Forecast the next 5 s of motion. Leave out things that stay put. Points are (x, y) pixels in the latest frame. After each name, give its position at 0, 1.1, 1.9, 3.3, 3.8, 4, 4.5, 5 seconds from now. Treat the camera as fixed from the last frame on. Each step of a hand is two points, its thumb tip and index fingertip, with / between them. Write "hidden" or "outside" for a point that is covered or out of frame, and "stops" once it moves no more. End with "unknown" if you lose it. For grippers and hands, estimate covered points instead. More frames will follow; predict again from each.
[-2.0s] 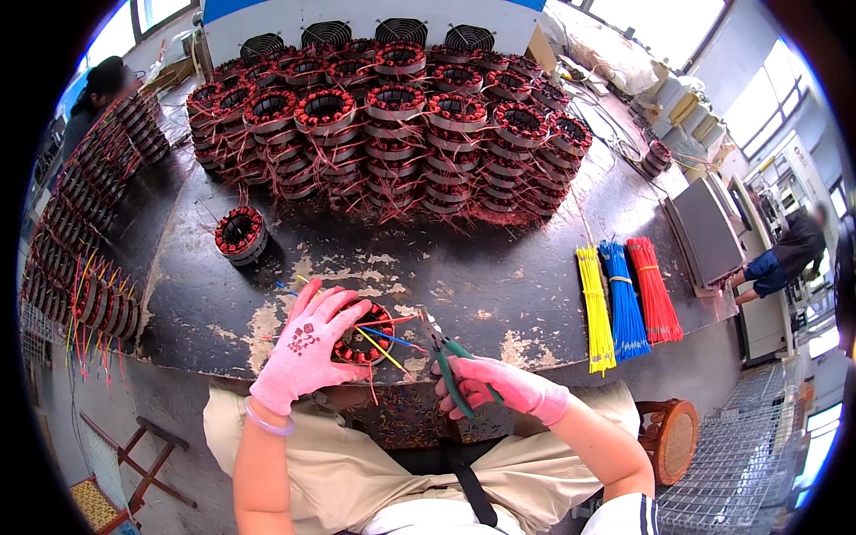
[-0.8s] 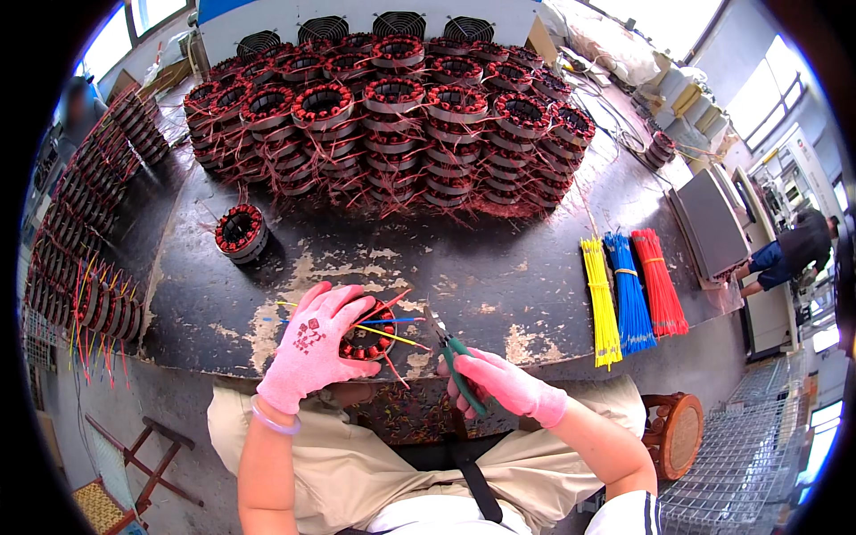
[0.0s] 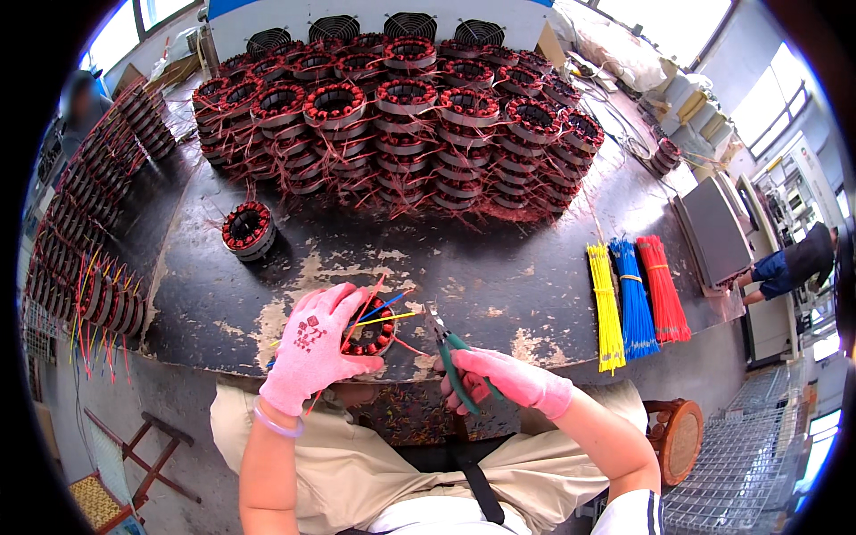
red-wound stator with colored leads: (368, 329) (358, 322) (292, 319) (121, 321) (79, 277) (83, 277) (92, 281) (82, 281)
green-handled wire cutters: (448, 348) (441, 352) (338, 232) stops
left hand: (373, 365)/(359, 290) (379, 352)/(336, 290) (306, 348)/(274, 286) (165, 348)/(114, 279) (96, 286)/(70, 255) (103, 290)/(74, 257) (112, 303)/(74, 262) (99, 289)/(67, 257)
right hand: (455, 352)/(438, 368) (444, 349)/(428, 371) (337, 252)/(369, 218) (479, 327)/(473, 299) (475, 335)/(469, 301) stops

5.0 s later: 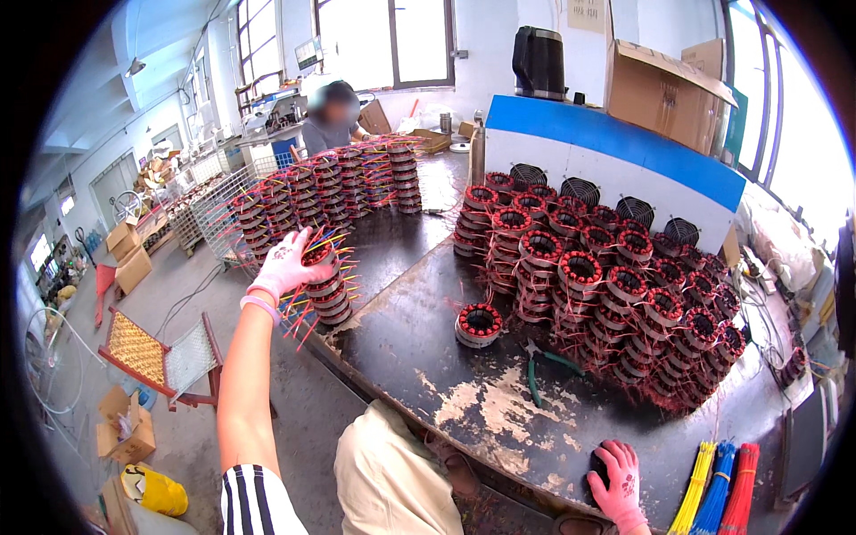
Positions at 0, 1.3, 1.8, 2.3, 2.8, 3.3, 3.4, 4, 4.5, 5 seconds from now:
red-wound stator ring: (479, 321) (479, 321) (479, 321) (495, 331) (581, 481) (573, 478) (571, 479) (608, 492) stops
yellow lead wire: hidden hidden hidden hidden hidden (673, 524) outside (534, 453) stops
left hand: (326, 272)/(308, 225) (336, 260)/(309, 232) (427, 286)/(423, 266) (490, 368)/(495, 351) (546, 501)/(572, 488) (534, 500)/(559, 487) (533, 502)/(559, 484) (582, 472)/(590, 466) (565, 468)/(580, 463) (576, 473)/(588, 465)
right hand: (589, 479)/(600, 453) (594, 477)/(603, 453) (592, 478)/(602, 454) (595, 501)/(600, 495) outside outside outside (594, 498)/(601, 488) (588, 489)/(587, 484) (576, 477)/(573, 479)

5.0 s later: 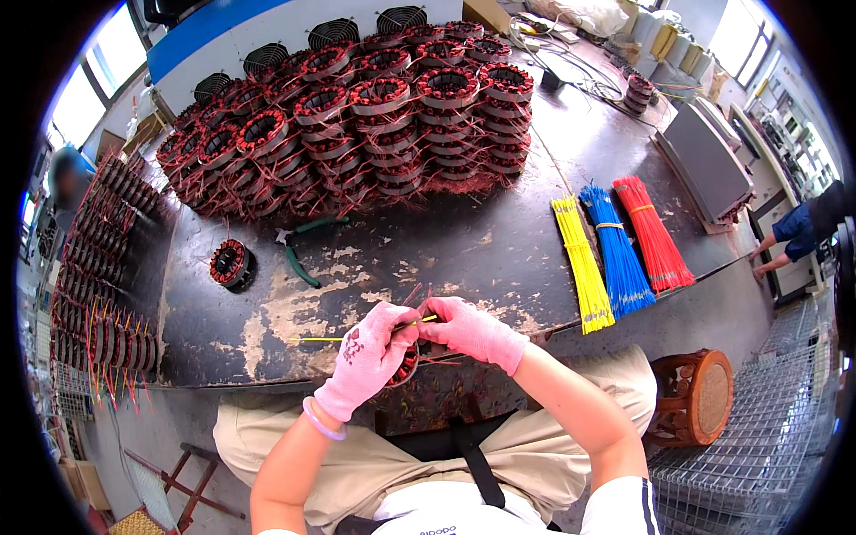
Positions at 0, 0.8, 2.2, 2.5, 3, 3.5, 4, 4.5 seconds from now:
yellow lead wire: (341, 340) (347, 343) (349, 340) (354, 346) stops
left hand: (406, 330)/(411, 314) (420, 334)/(423, 321) (425, 336)/(429, 323) (431, 337)/(432, 327) (432, 340)/(433, 332) stops
right hand: (418, 328)/(422, 329) (448, 332)/(446, 318) (449, 324)/(444, 314) (447, 322)/(444, 315) (452, 337)/(448, 311) (456, 341)/(449, 324) (453, 334)/(454, 316) (453, 341)/(449, 327)

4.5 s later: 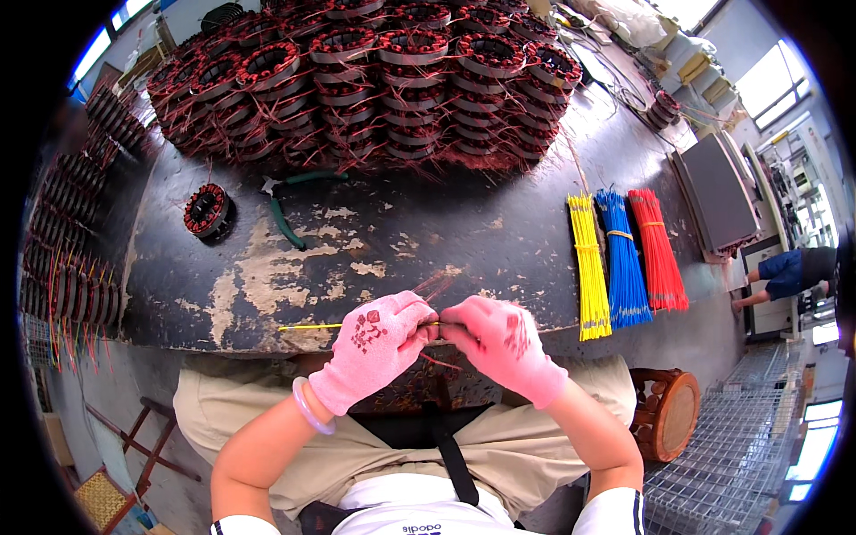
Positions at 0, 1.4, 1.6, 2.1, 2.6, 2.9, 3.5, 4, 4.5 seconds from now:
yellow lead wire: (338, 325) (322, 322) (324, 320) (322, 319) (321, 319) (324, 319) (378, 320) stops
left hand: (423, 332)/(429, 320) (402, 325)/(409, 318) (407, 328)/(409, 319) (405, 330)/(411, 319) (409, 330)/(411, 320) (415, 332)/(412, 319) (378, 303)/(384, 284) stops
right hand: (449, 329)/(447, 314) (467, 347)/(480, 335) (441, 331)/(430, 301) (438, 333)/(438, 318) (440, 338)/(431, 310) (438, 334)/(428, 318) (456, 331)/(447, 310) (625, 310)/(632, 328) (613, 304)/(624, 311)

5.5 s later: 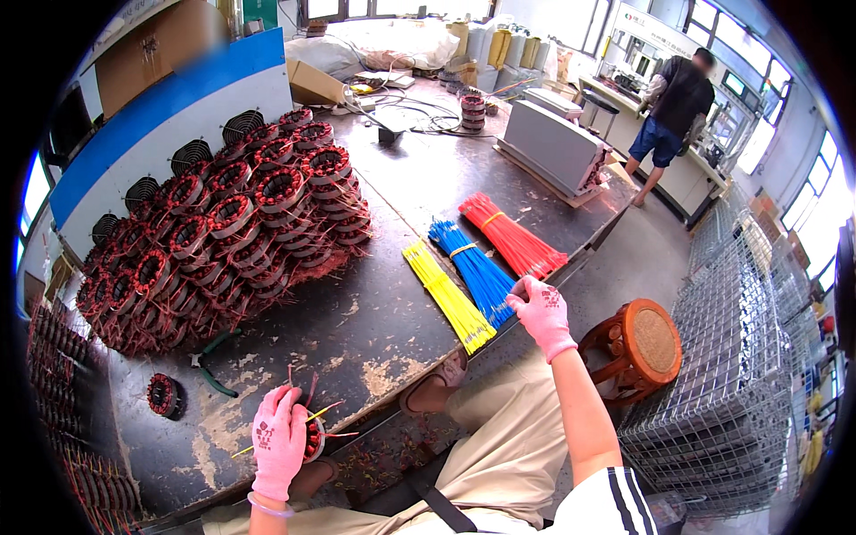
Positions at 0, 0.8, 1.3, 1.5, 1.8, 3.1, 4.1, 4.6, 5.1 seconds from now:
yellow lead wire: (306, 420) (264, 427) stops
blue lead wire: (487, 282) (244, 446) (268, 451) (266, 445) (263, 440) (271, 438) stops
left hand: (298, 411)/(294, 395) (335, 429)/(344, 416) (304, 408)/(297, 390) (312, 410)/(306, 397) (320, 413)/(314, 402) (332, 414)/(328, 403) (337, 417)/(332, 407) stops
right hand: (505, 297)/(516, 299) (367, 424)/(366, 408) (319, 401)/(322, 401) (335, 401)/(331, 396) (343, 402)/(336, 395) (352, 408)/(331, 386) (346, 402)/(346, 389) stops

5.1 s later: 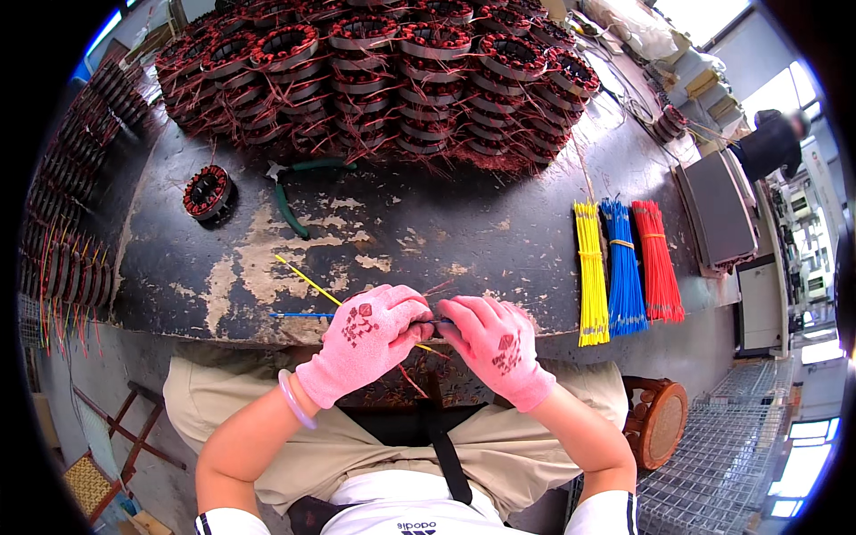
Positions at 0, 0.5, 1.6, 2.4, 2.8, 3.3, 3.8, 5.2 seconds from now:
red-wound stator ring: (395, 350) (395, 350) (395, 350) (395, 350) (395, 350) (397, 342) (379, 340) (389, 334)
yellow lead wire: (338, 302) (338, 302) (338, 302) (338, 302) (338, 302) (399, 337) (377, 331) (323, 296)
blue lead wire: (332, 316) (326, 319) (327, 319) (327, 318) (382, 327) (387, 318) (373, 315) (314, 326)
left hand: (418, 332)/(424, 320) (412, 334)/(415, 325) (416, 337)/(419, 326) (419, 334)/(418, 323) (375, 306)/(394, 289) (375, 306)/(393, 283) (362, 301)/(379, 281) (388, 296)/(399, 270)
right hand: (443, 327)/(446, 312) (466, 371)/(486, 360) (440, 336)/(444, 325) (445, 340)/(434, 323) (439, 333)/(412, 317) (649, 314)/(643, 331) (648, 311)/(638, 334) (410, 301)/(408, 298)

